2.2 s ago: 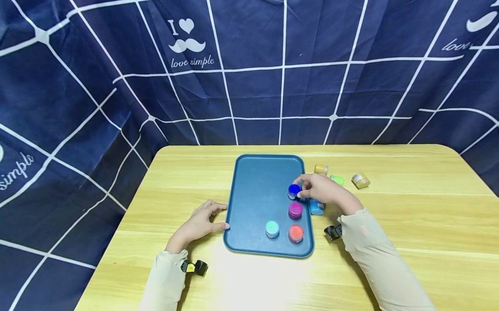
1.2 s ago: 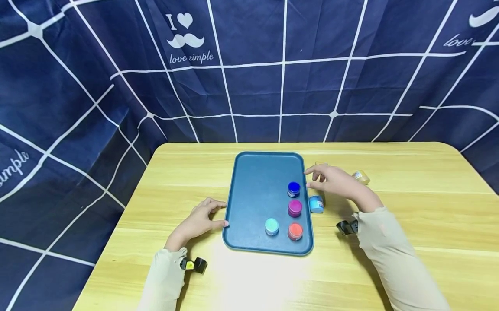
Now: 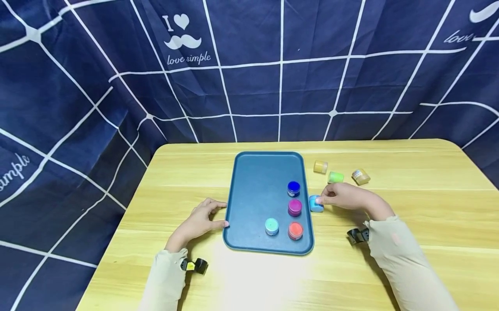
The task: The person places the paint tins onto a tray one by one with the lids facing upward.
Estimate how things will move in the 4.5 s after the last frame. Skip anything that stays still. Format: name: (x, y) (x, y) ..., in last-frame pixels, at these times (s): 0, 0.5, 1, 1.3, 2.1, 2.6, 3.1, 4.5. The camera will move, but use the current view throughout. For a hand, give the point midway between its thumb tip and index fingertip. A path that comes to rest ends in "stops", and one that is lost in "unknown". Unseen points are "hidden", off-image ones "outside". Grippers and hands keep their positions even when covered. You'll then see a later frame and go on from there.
light blue paint tin: (316, 204) (316, 204) (316, 205) (318, 206) (318, 203) (313, 198) (300, 192) (274, 201)
right hand: (327, 204) (327, 206) (326, 205) (329, 204) (329, 203) (324, 199) (310, 194) (283, 201)

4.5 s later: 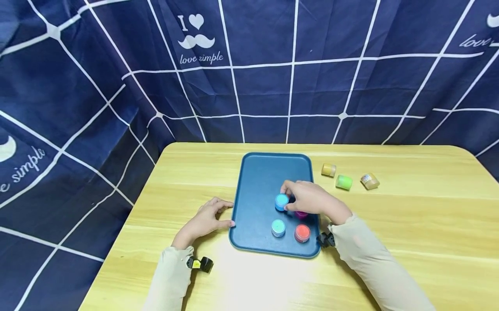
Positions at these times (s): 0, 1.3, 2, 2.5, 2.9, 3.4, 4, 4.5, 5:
right hand: (291, 202) (287, 203) (308, 184) (339, 172) (348, 172) (349, 180) (346, 183) (347, 184) (349, 180)

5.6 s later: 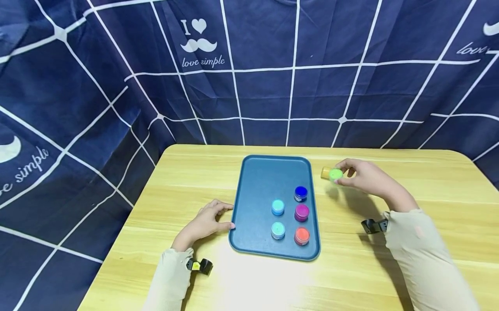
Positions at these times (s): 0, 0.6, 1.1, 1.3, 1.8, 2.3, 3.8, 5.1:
lime green paint tin: (336, 175) (323, 174) (309, 172) (306, 173) (302, 174) (301, 176) stops
right hand: (344, 178) (331, 174) (319, 172) (314, 172) (310, 173) (309, 175) (342, 161) (378, 176)

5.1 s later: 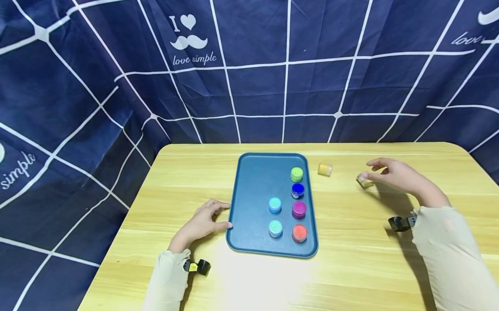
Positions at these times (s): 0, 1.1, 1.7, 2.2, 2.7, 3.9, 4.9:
yellow paint tin: (365, 180) (364, 180) (364, 180) (367, 178) (367, 172) (347, 161) (315, 163)
right hand: (374, 170) (377, 180) (376, 181) (378, 178) (378, 171) (358, 162) (323, 164)

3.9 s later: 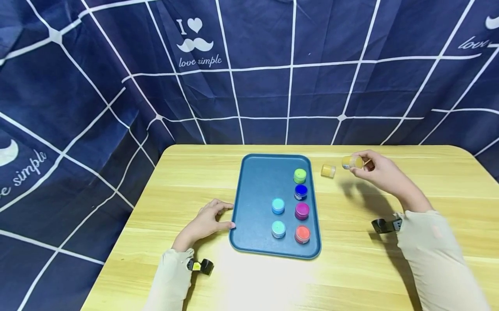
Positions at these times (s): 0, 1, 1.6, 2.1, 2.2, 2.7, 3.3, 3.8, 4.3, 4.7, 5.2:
yellow paint tin: (351, 162) (318, 164) (302, 169) (292, 173) (291, 173) (286, 178) (281, 181) (279, 183) stops
right hand: (361, 164) (327, 165) (311, 171) (302, 175) (300, 174) (294, 178) (288, 182) (287, 181) (289, 182) (288, 182) (298, 172)

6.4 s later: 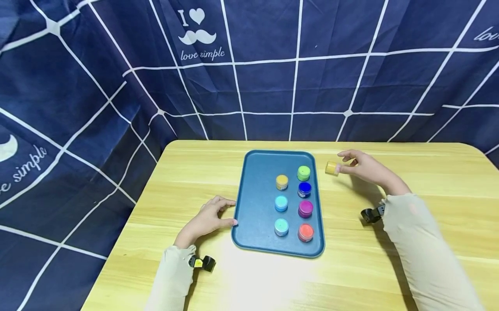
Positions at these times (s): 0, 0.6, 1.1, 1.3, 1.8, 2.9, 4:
yellow paint tin: (333, 168) (332, 168) (332, 168) (332, 168) (336, 164) (314, 144) (285, 159)
right hand: (345, 162) (342, 168) (343, 170) (343, 171) (347, 168) (324, 145) (294, 159)

